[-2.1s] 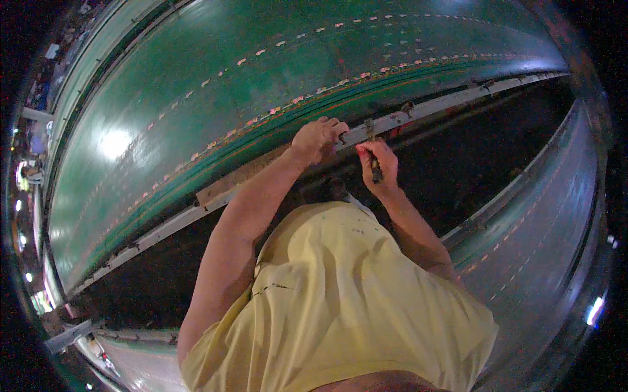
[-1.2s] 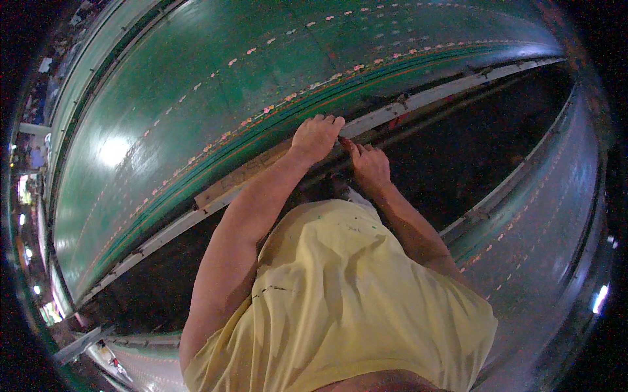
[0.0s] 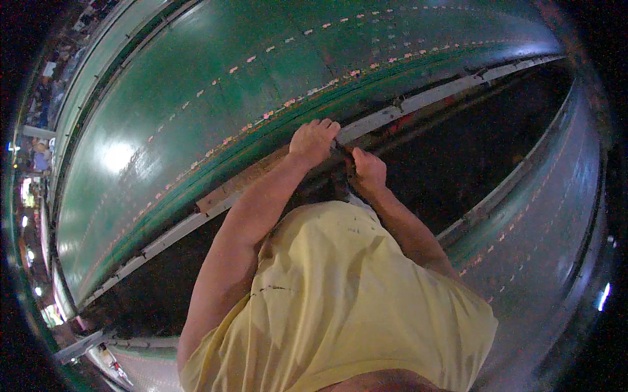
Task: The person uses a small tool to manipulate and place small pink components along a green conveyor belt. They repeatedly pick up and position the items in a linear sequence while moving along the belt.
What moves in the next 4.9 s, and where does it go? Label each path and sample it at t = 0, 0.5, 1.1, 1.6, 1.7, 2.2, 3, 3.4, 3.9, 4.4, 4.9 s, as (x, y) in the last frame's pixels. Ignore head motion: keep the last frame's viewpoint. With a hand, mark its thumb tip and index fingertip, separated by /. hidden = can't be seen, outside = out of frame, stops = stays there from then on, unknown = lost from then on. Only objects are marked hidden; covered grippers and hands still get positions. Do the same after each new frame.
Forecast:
wooden stick: (259, 171) (259, 171) (259, 171) (259, 171) (259, 171) (259, 171) (258, 169) (264, 167) (269, 82) (269, 70) (269, 70)
Y-shaped socket wrench: (350, 160) (351, 156) (356, 157) (357, 163) (359, 160) (394, 152) (349, 150) (371, 152) (395, 156) (398, 151) (398, 162)
left hand: (328, 140)/(333, 129) (327, 142)/(331, 132) (335, 139)/(336, 131) (334, 141)/(336, 132) (335, 142)/(337, 133) (326, 142)/(322, 129) (312, 155)/(301, 142) (314, 159)/(303, 144) (318, 89)/(318, 70) (330, 152)/(334, 142) (334, 149)/(336, 140)
right hand: (351, 161)/(353, 155) (353, 156)/(352, 149) (350, 155)/(357, 152) (355, 157)/(353, 159) (354, 152)/(350, 156) (385, 152)/(385, 147) (341, 152)/(342, 154) (360, 149)/(360, 152) (386, 155)/(385, 157) (388, 151)/(391, 151) (391, 162)/(390, 155)

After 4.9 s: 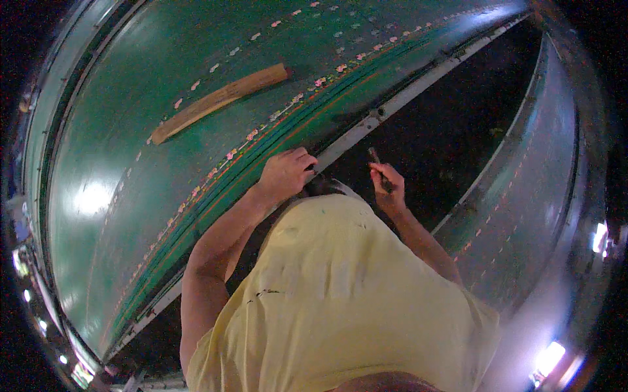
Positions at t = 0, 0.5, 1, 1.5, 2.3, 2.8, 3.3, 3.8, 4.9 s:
wooden stick: (218, 99) (218, 99) (218, 99) (218, 99) (218, 99) (216, 103) (345, 76) (389, 99) (376, 108)
Y-shaped socket wrench: (380, 171) (401, 132) (412, 103) (405, 74) (392, 89) (411, 81) (388, 40) (407, 21) (407, 21)
small metal rail clamp: (377, 115) (377, 115) (369, 113) (378, 81) (371, 98) (375, 78) (378, 62) (380, 49) (430, 53)
left hand: (312, 173)/(312, 163) (334, 156)/(331, 146) (371, 126)/(369, 114) (384, 86)/(373, 74) (375, 106)/(367, 76) (244, 109)/(230, 86) (364, 84)/(343, 67) (401, 107)/(384, 98) (382, 109)/(363, 91)
right hand: (372, 171)/(371, 165) (388, 134)/(391, 122) (394, 111)/(394, 107) (384, 88)/(382, 83) (375, 104)/(374, 92) (395, 87)/(396, 78) (371, 47)/(369, 43) (383, 53)/(367, 43) (419, 53)/(419, 46)

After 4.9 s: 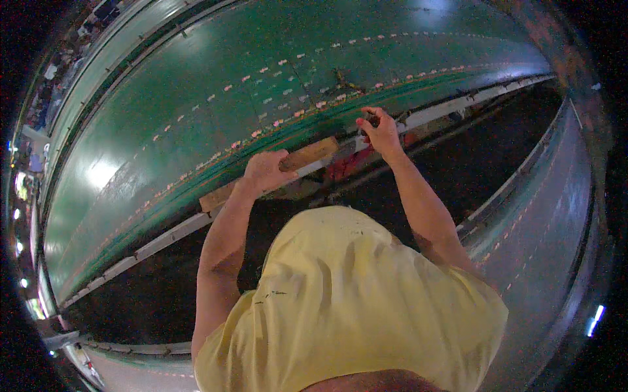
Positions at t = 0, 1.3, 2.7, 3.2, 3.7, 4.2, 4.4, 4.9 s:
Y-shaped socket wrench: (342, 85) (342, 85) (342, 85) (342, 85) (347, 96) (368, 160) (360, 174) (352, 167)
small metal rail clamp: (371, 120) (345, 142) (346, 155) (345, 155) (344, 155) (343, 154) stops
left hand: (296, 176)/(285, 157) (294, 179)/(286, 161) (340, 155)/(344, 143) (338, 160)/(343, 143) (338, 156)/(343, 146) (339, 157)/(341, 144) (334, 153)/(337, 147) (334, 154)/(339, 142)
right hand: (360, 120)/(363, 111) (342, 149)/(340, 136) (346, 155)/(343, 159) (357, 115)/(357, 102) (344, 109)/(343, 101) (365, 168)/(364, 153) (356, 184)/(358, 172) (354, 178)/(357, 171)

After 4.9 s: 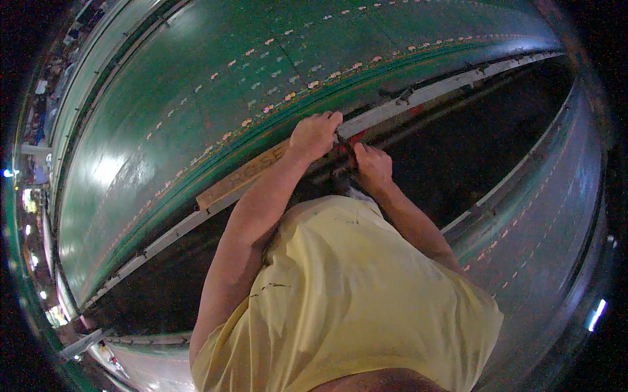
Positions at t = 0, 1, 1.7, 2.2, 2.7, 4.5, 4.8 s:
Y-shaped socket wrench: (350, 151) (349, 160) (349, 151) (350, 158) (351, 158) (378, 137) (390, 146)
left hand: (332, 136)/(336, 123) (329, 136)/(335, 125) (327, 137)/(335, 123) (329, 134)/(334, 126) (326, 138)/(331, 129) (329, 158)/(314, 141) (326, 157)/(313, 137)
right hand: (355, 159)/(357, 152) (352, 155)/(350, 155) (354, 159)/(356, 151) (347, 162)/(351, 151) (348, 156)/(347, 159) (365, 144)/(365, 148) (383, 155)/(382, 158)

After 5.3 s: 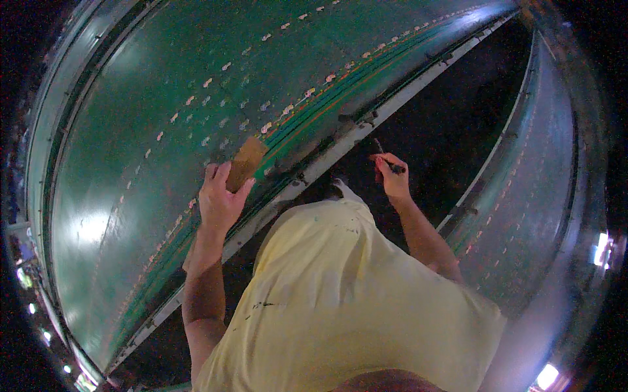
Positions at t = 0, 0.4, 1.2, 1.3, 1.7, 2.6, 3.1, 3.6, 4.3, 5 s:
wooden stick: (222, 199) (266, 109) (275, 114) stops
Y-shaped socket wrench: (386, 162) (387, 144) (386, 147) (387, 148) (397, 145) (378, 67) (347, 49) (356, 32) (358, 37) (369, 30)
small metal rail clamp: (368, 119) (368, 119) (364, 125) (359, 125) (372, 122) hidden hidden hidden hidden (379, 49)
left hand: (250, 181)/(231, 162) (307, 96)/(298, 72) (362, 135)/(362, 125) (362, 134)/(361, 124) (374, 129)/(375, 115) (319, 149)/(305, 139) (296, 169)/(285, 169) (182, 240)/(165, 243) outside (296, 186)/(278, 182)
right hand: (374, 162)/(370, 159) (381, 155)/(372, 152) (381, 158)/(375, 155) (381, 156)/(375, 151) (388, 143)/(391, 130) (375, 68)/(371, 58) (354, 49)/(344, 41) (359, 31)/(349, 20) (356, 50)/(346, 44) (373, 58)/(375, 47)

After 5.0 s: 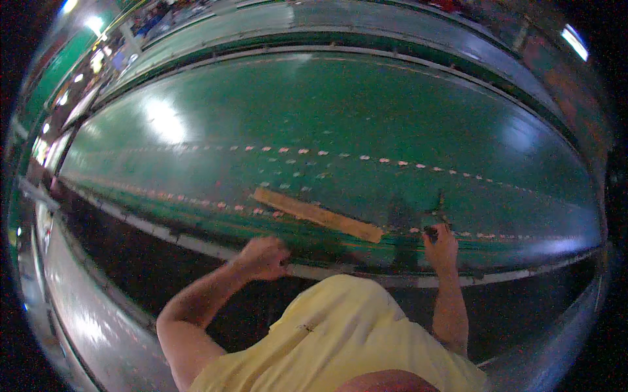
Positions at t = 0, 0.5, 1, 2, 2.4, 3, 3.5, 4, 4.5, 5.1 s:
wooden stick: (318, 215) (318, 215) (315, 215) (357, 275) (365, 274) (356, 270) (357, 266) stops
small metal rail clamp: (430, 232) (424, 249) (413, 257) (443, 288) (442, 284) (436, 277) (431, 277) (429, 272) stops
left hand: (284, 268)/(279, 254) (282, 268)/(281, 262) (312, 230)/(313, 208) (369, 292)/(367, 269) (373, 287)/(373, 267) (367, 283)/(363, 266) (366, 279)/(362, 260) (365, 276)/(362, 257) (368, 279)/(368, 256) (418, 276)/(440, 263)
right hand: (424, 235)/(432, 228) (417, 252)/(426, 242) (408, 261)/(413, 249) (441, 285)/(449, 278) (436, 285)/(443, 275) (436, 281)/(439, 270) (429, 281)/(433, 272) (425, 276)/(430, 266) stops

